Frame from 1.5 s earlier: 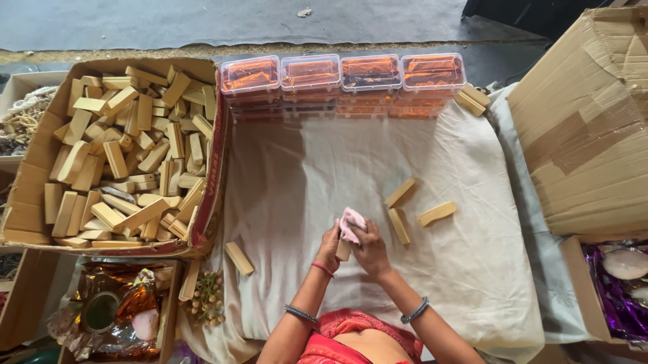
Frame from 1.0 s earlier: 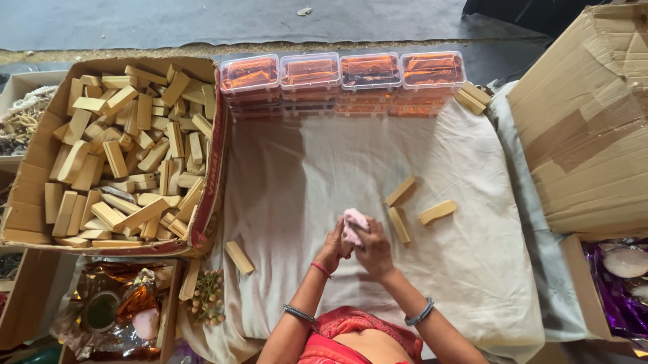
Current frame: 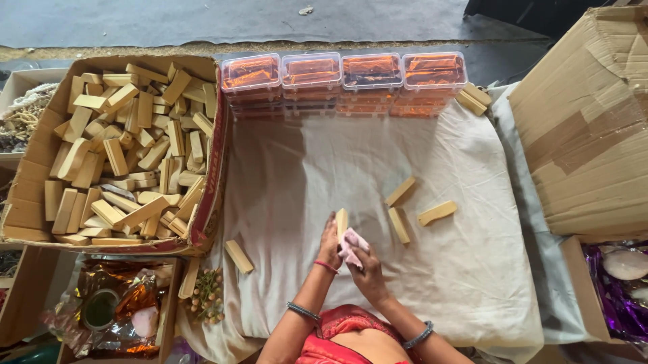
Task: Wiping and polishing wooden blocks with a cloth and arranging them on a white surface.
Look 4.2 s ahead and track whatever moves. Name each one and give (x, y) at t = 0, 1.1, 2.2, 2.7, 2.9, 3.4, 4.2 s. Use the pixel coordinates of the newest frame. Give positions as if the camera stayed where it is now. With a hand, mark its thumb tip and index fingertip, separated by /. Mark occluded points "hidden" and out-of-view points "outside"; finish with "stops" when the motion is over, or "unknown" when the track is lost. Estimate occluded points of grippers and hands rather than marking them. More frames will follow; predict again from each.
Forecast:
pink cloth: (353, 246) (360, 222) (355, 255) (369, 223) (356, 242) (408, 259) (463, 243)
wooden block: (342, 225) (348, 240) (345, 227) (351, 234) (346, 227) (354, 210) (351, 211)
left hand: (334, 220)/(339, 213) (345, 222)/(359, 231) (338, 223)/(348, 217) (348, 220)/(357, 234) (341, 217)/(351, 231) (360, 219)/(349, 207) (346, 270)/(346, 267)
right hand: (350, 256)/(350, 241) (357, 241)/(357, 219) (350, 267)/(349, 253) (363, 228)/(361, 222) (354, 252)/(357, 242) (401, 267)/(405, 257) (457, 256)/(467, 235)

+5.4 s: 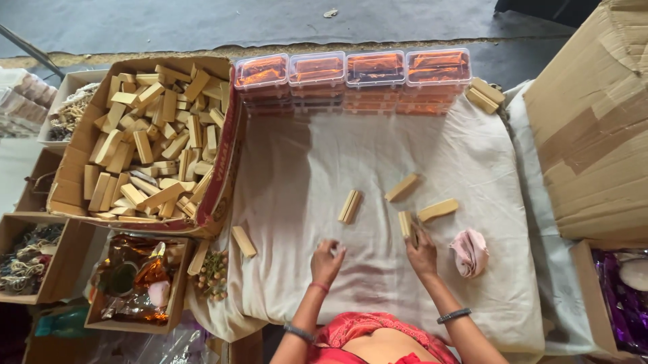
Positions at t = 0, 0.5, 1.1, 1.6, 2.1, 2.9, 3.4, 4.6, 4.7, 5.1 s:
wooden block: (349, 206) (350, 205) (343, 212) (347, 213) (346, 211) (346, 206) (321, 195) (313, 196) stops
wooden block: (406, 226) (405, 238) (364, 223) (394, 243) (353, 217) (351, 210) (324, 200) (316, 201) stops
left hand: (345, 249)/(338, 245) (346, 211)/(342, 210) (344, 219)/(340, 215) (347, 221)/(344, 216) (344, 222)/(342, 217) (345, 224)/(338, 204) (310, 213)/(309, 193) (308, 217)/(293, 201) (304, 219)/(290, 206) (348, 264)/(346, 254)
right hand: (406, 235)/(413, 221) (405, 251)/(413, 240) (356, 235)/(370, 219) (395, 253)/(401, 246) (356, 219)/(360, 214) (356, 217)/(359, 210) (408, 247)/(409, 240) (335, 210)/(339, 192) (347, 212)/(348, 197) (417, 198)/(414, 186)

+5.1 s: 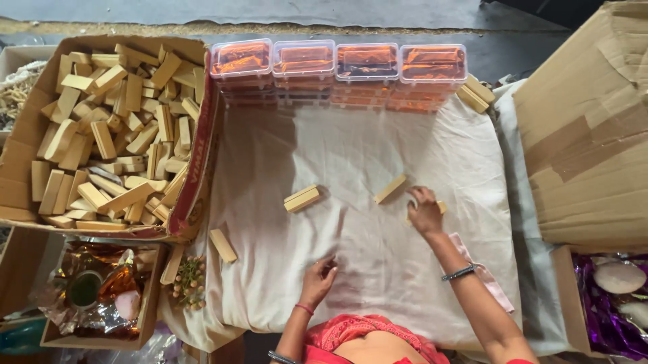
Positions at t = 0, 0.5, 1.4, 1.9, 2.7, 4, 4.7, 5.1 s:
wooden block: (391, 188) (391, 188) (398, 197) (393, 200) (411, 216) (371, 216) (359, 228) (374, 218)
wavy wooden block: (427, 209) (404, 221) (377, 229) stops
left hand: (336, 269)/(334, 258) (323, 257)/(327, 252) (325, 259)/(330, 254) stops
right hand: (410, 202)/(407, 190) (413, 228)/(412, 209) (414, 215)/(406, 201) (398, 205)/(393, 186) (416, 219)/(414, 195) (386, 222)/(383, 215) (372, 238)/(372, 222) (388, 225)/(382, 209)

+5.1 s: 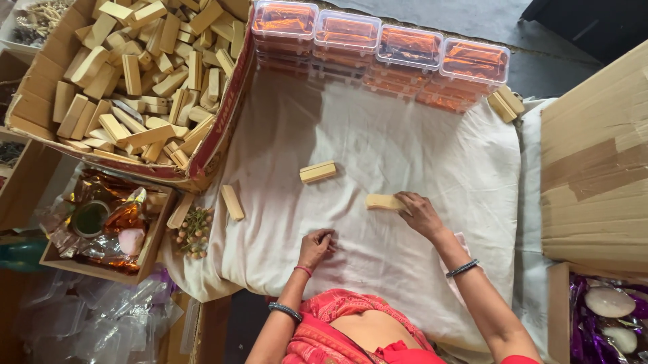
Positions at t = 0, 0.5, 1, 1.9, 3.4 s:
pink cloth: (466, 265) (466, 265) (466, 265) (466, 265) (452, 236)
wooden block: (386, 201) (388, 197) (396, 190) (406, 186) (406, 186)
left hand: (330, 235)/(335, 232) (344, 249)/(340, 243) (370, 301)/(372, 295) (368, 304)/(361, 298) (341, 280)/(344, 254)
right hand: (398, 211)/(395, 194) (396, 208)/(394, 188) (402, 204)/(411, 182) (367, 286)/(354, 265) (446, 245)/(449, 235)

